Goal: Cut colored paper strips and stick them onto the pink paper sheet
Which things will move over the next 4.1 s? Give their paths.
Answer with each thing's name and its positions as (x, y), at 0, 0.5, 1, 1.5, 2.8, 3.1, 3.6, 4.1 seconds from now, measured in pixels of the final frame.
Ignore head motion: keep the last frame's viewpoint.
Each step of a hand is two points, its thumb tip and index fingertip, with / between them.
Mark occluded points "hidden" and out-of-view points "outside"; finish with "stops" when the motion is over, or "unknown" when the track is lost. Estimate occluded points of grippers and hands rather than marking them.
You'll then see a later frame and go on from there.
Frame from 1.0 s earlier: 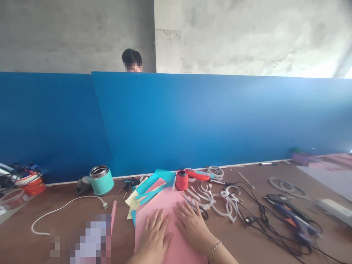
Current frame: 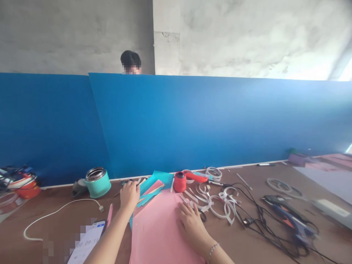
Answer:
black-handled scissors: (202, 215) (191, 209) (183, 203) (168, 186) (167, 188) stops
thin white tape roll: (219, 207) (219, 207) (219, 207) (219, 207) (195, 196) (192, 200) stops
left hand: (136, 186)/(138, 184) (157, 200)/(157, 191) (148, 204)/(155, 196) (146, 203)/(154, 194) (170, 255)/(175, 234) (161, 230)/(162, 208) (163, 242)/(167, 225) (152, 218)/(158, 208)
right hand: (182, 220)/(174, 212) (196, 214)/(190, 204) (190, 209)/(181, 201) (174, 189)/(169, 188) (185, 205)/(187, 199) (171, 235)/(180, 207) (187, 209)/(188, 198) (180, 215)/(184, 199)

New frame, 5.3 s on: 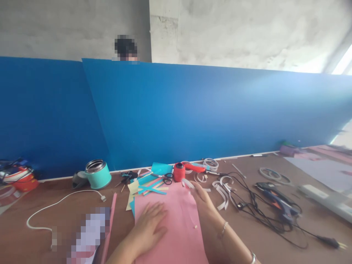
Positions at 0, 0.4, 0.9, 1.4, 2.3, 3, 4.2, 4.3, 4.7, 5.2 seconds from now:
thin white tape roll: (189, 184) (174, 194) (174, 195) (178, 193) (181, 193) (181, 192) (203, 182) (200, 180) (206, 186) (206, 186)
white double-sided tape strip: hidden hidden hidden (164, 196) (163, 200) (162, 202) (151, 191) (162, 194) (163, 197) (167, 204)
left hand: (165, 228)/(171, 210) (165, 214)/(171, 199) (162, 204)/(162, 207) (152, 196)/(152, 200) (150, 198)/(149, 202) (148, 202)/(148, 205) (143, 194)/(144, 197) (148, 197)/(150, 200) (150, 199)/(150, 204) (150, 199)/(150, 204)
right hand: (192, 189)/(187, 183) (174, 206)/(169, 206) (172, 206)/(173, 210) (182, 198)/(178, 201) (184, 198)/(179, 201) (184, 200)/(178, 201) (201, 186)/(197, 182) (199, 193)/(192, 179) (182, 201)/(177, 189) (179, 195)/(179, 194)

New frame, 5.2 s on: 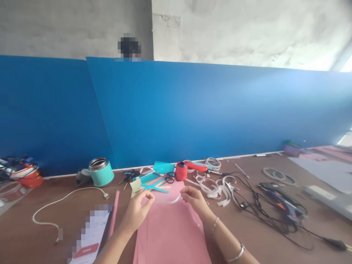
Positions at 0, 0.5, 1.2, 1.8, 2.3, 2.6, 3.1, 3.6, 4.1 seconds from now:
left hand: (152, 197)/(153, 202) (148, 197)/(149, 202) (146, 201)/(147, 207) (145, 201)/(147, 207) (146, 201)/(146, 207) (146, 201)/(147, 206) (146, 201)/(148, 204) (147, 203)/(148, 205) (156, 213)/(164, 200)
right hand: (181, 194)/(181, 193) (182, 196)/(180, 195) (184, 202)/(179, 189) (185, 203)/(179, 189) (185, 202)/(179, 189) (185, 202)/(179, 189) (185, 203)/(179, 189) (184, 203)/(180, 188) (179, 207)/(169, 200)

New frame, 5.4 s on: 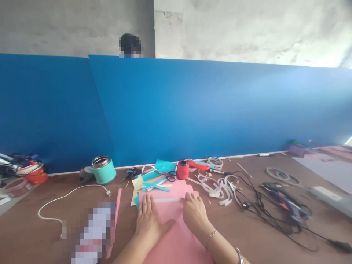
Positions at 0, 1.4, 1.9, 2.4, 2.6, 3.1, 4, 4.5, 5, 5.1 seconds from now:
white double-sided tape strip: (167, 200) (167, 200) (167, 200) (167, 200) (167, 200) (167, 200) (167, 200) (171, 198) (175, 196) (157, 192)
left hand: (171, 220)/(152, 197) (173, 236)/(167, 217) (173, 236)/(166, 216) (172, 234)/(166, 216) stops
right hand: (187, 207)/(183, 205) (161, 202)/(160, 206) (161, 202)/(161, 206) (162, 202)/(161, 207) (162, 203)/(160, 206) (162, 202)/(159, 205) (161, 201)/(160, 204) (163, 202)/(162, 208) (163, 201)/(161, 204) (165, 199)/(163, 202)

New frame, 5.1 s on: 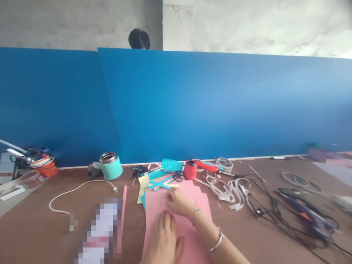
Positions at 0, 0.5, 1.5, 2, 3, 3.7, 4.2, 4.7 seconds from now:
white double-sided tape strip: (169, 195) (201, 186) hidden hidden hidden hidden hidden hidden
blue paper strip: (162, 185) (162, 185) (165, 187) (175, 173) (180, 174) (175, 178) (176, 195) (173, 196)
left hand: (178, 234)/(173, 216) (179, 236)/(173, 217) (176, 231)/(175, 219) (176, 234)/(176, 222) (172, 227)/(171, 210) (169, 223)/(171, 208) (161, 202)/(157, 191) (159, 198)/(159, 208)
right hand: (171, 199)/(170, 201) (212, 178)/(209, 182) (180, 190)/(176, 190) (188, 181)/(186, 182) (190, 181)/(190, 182) (189, 186)/(187, 186) (192, 191)/(186, 191) (191, 193)/(188, 195)

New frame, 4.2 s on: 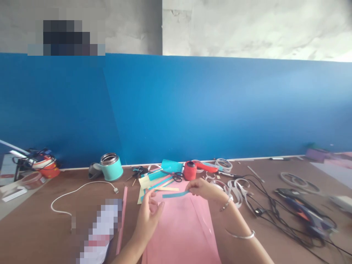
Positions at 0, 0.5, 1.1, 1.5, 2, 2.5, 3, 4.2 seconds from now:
blue paper strip: (175, 195) (173, 196) (173, 198) (174, 200) stops
left hand: (161, 203)/(157, 192) (159, 198)/(159, 208) (158, 199)/(157, 205) (157, 201)/(156, 206) stops
right hand: (192, 191)/(186, 192) (191, 193)/(187, 195) (190, 195)/(186, 194) (191, 196)/(189, 199) (195, 200)/(189, 194) (196, 202)/(189, 194) (195, 201)/(189, 194) (194, 199)/(189, 195)

